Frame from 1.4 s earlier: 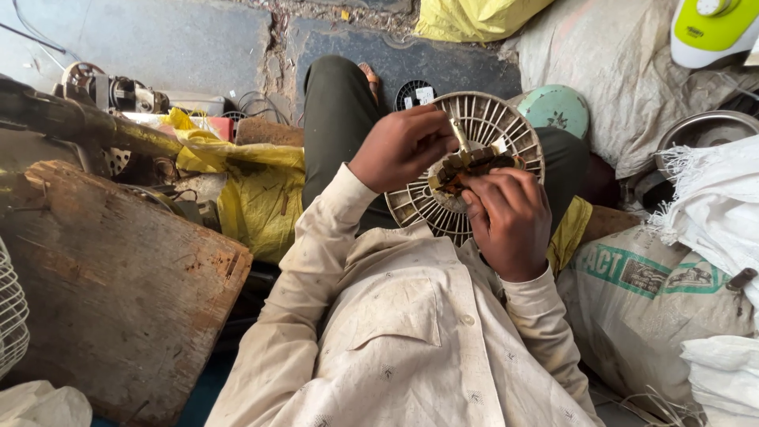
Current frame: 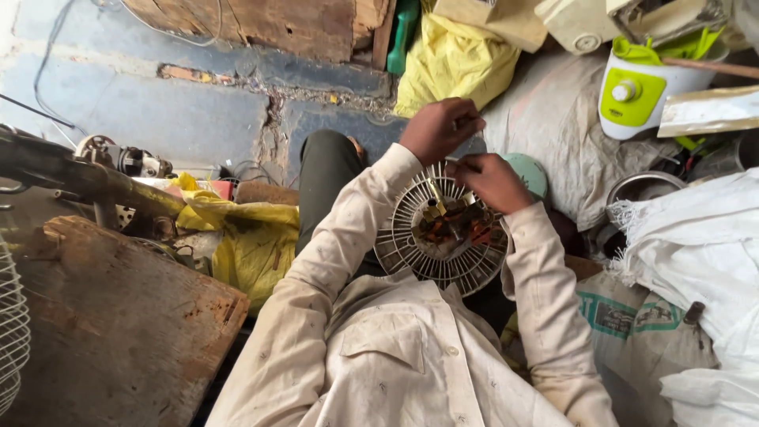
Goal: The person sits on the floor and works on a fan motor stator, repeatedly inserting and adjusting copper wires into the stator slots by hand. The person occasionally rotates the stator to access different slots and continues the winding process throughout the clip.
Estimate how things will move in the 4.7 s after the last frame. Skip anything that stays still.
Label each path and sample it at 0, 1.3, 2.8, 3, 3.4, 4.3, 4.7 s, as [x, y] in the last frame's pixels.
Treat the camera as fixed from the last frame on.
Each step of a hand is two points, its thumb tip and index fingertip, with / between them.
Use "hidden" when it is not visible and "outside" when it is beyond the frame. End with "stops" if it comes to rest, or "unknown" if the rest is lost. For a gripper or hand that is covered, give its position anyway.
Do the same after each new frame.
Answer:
thin copper wire strand: [467, 148] [489, 212] [480, 230] [482, 229] [441, 206] [441, 171] [461, 137]
left hand: [479, 125]/[471, 121] [495, 204]/[458, 204] [472, 230]/[469, 219] [475, 227]/[477, 217] [432, 182]/[434, 171] [433, 106]/[429, 99] [476, 53]/[475, 41]
right hand: [456, 166]/[455, 171] [464, 223]/[479, 232] [440, 251]/[445, 244] [436, 256]/[438, 247] [431, 259]/[430, 249] [447, 247]/[447, 232] [451, 173]/[453, 173]

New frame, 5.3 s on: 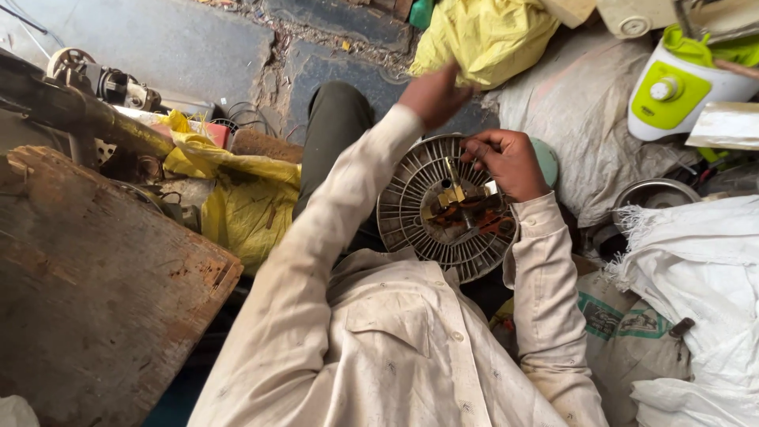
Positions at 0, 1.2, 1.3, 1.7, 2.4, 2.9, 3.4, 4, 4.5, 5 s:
thin copper wire strand: [464, 148] [484, 190] [491, 186] [489, 199] [460, 160] [488, 146] [487, 180] [480, 174] [467, 211] [470, 158]
left hand: [475, 89]/[462, 79] [474, 164]/[476, 171] [493, 162]/[488, 175] [505, 186]/[501, 189] [466, 117]/[456, 114] [511, 112]/[495, 115] [477, 179]/[466, 186] [462, 187]/[455, 189] [451, 188]/[453, 192] [454, 139]/[454, 140]
right hand: [469, 145]/[462, 145] [502, 214]/[500, 210] [495, 208]/[492, 204] [465, 215]/[467, 209] [474, 212]/[482, 200] [485, 159]/[481, 165] [520, 163]/[508, 173] [518, 150]/[502, 159] [490, 226]/[483, 232] [509, 165]/[500, 164]

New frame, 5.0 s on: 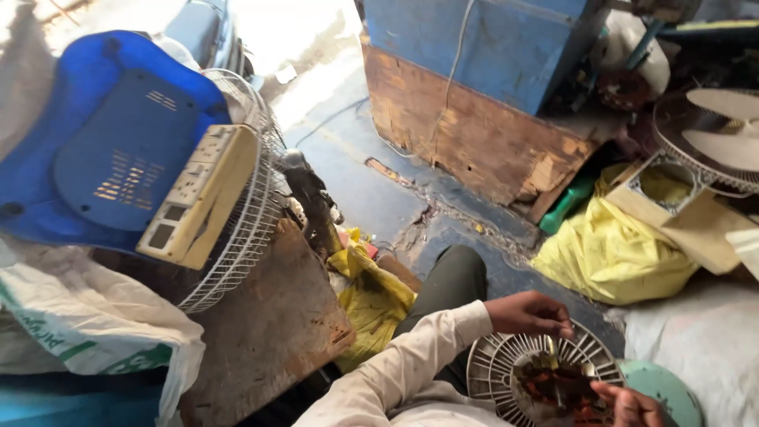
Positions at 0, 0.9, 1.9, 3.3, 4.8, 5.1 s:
fan motor stator with copper coils: [562, 388] [552, 383] [568, 398] [563, 404] stops
thin copper wire strand: [581, 363] [580, 352] [556, 352] [607, 367] [673, 395] [657, 411]
left hand: [565, 335]/[566, 338] [583, 316]/[584, 317] [573, 297]/[565, 302] [587, 374]/[577, 376] [574, 378]/[574, 380] [576, 384]/[576, 386]
right hand: [629, 390]/[618, 386] [587, 386]/[582, 381] [546, 423]/[551, 407] [657, 341]/[638, 345] outside outside

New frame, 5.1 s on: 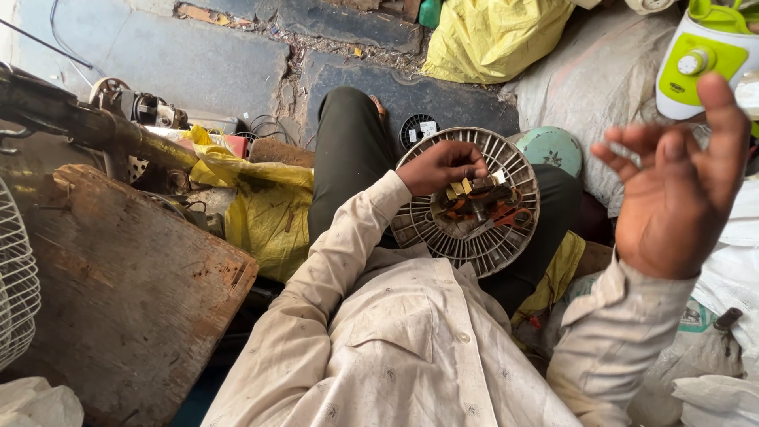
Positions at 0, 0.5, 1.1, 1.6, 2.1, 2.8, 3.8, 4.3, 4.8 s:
thin copper wire strand: [551, 170] [528, 231] [435, 182] [447, 132] [459, 111] [466, 108] [488, 121] [482, 128] [461, 119]
left hand: [482, 174]/[482, 175] [483, 154]/[480, 164] [411, 93]/[417, 95] [414, 17]/[420, 27] outside outside [452, 43]/[455, 49] [453, 46]/[455, 53] [431, 44]/[435, 48]
right hand: [677, 145]/[698, 105] [622, 253]/[612, 222] [449, 259]/[442, 240] [464, 234]/[471, 213] [483, 232]/[478, 207] [461, 134]/[467, 134] [519, 180]/[523, 177] [505, 200]/[508, 196] [491, 206]/[495, 203]

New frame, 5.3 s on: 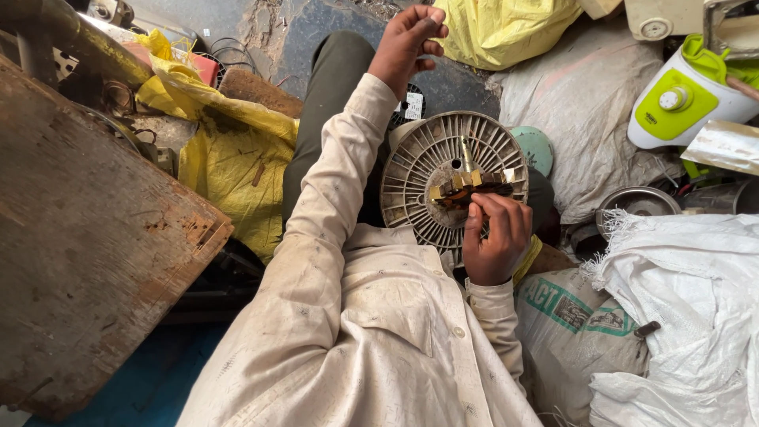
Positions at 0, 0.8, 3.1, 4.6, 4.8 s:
fan motor stator with copper coils: [473, 187] [472, 189] [472, 202] [455, 182] [457, 176]
left hand: [436, 16]/[437, 22] outside [425, 62]/[417, 68] [453, 171]/[450, 160] [457, 176]/[452, 155]
right hand: [473, 203]/[477, 198] [489, 204]/[492, 199] [496, 225]/[488, 213] [464, 195]/[462, 182] [464, 187]/[464, 174]

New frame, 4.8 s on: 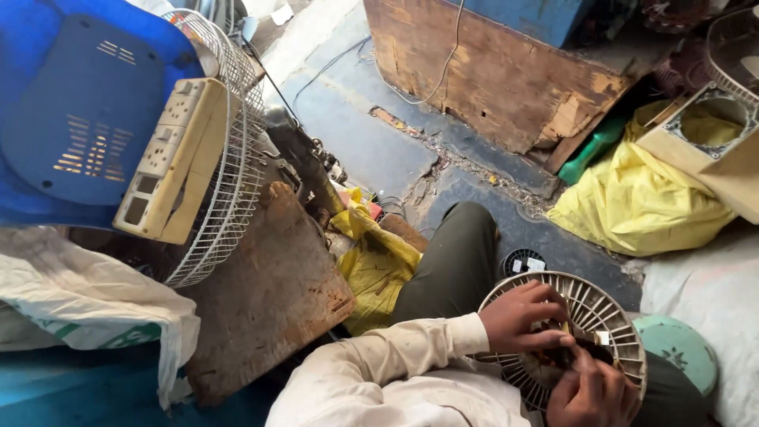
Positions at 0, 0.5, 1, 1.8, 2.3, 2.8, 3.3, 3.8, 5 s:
fan motor stator with copper coils: [567, 345] [571, 358] [567, 352] [565, 356] [558, 351] [566, 339] [555, 318] [549, 316] [578, 329]
left hand: [564, 343]/[562, 322] [553, 360]/[558, 335] [553, 358]/[556, 331] [545, 353]/[547, 326] [547, 321]/[539, 309] [566, 299]/[551, 300] [556, 285]/[549, 280] [559, 284]/[557, 275] [578, 290]/[576, 280]
right hand: [578, 363]/[578, 348] [569, 379]/[577, 361] [570, 374]/[577, 359] [564, 376]/[570, 360] [570, 377]/[581, 362] [564, 363]/[577, 347] [526, 313]/[536, 292] [520, 310]/[535, 289] [561, 351]/[581, 332]

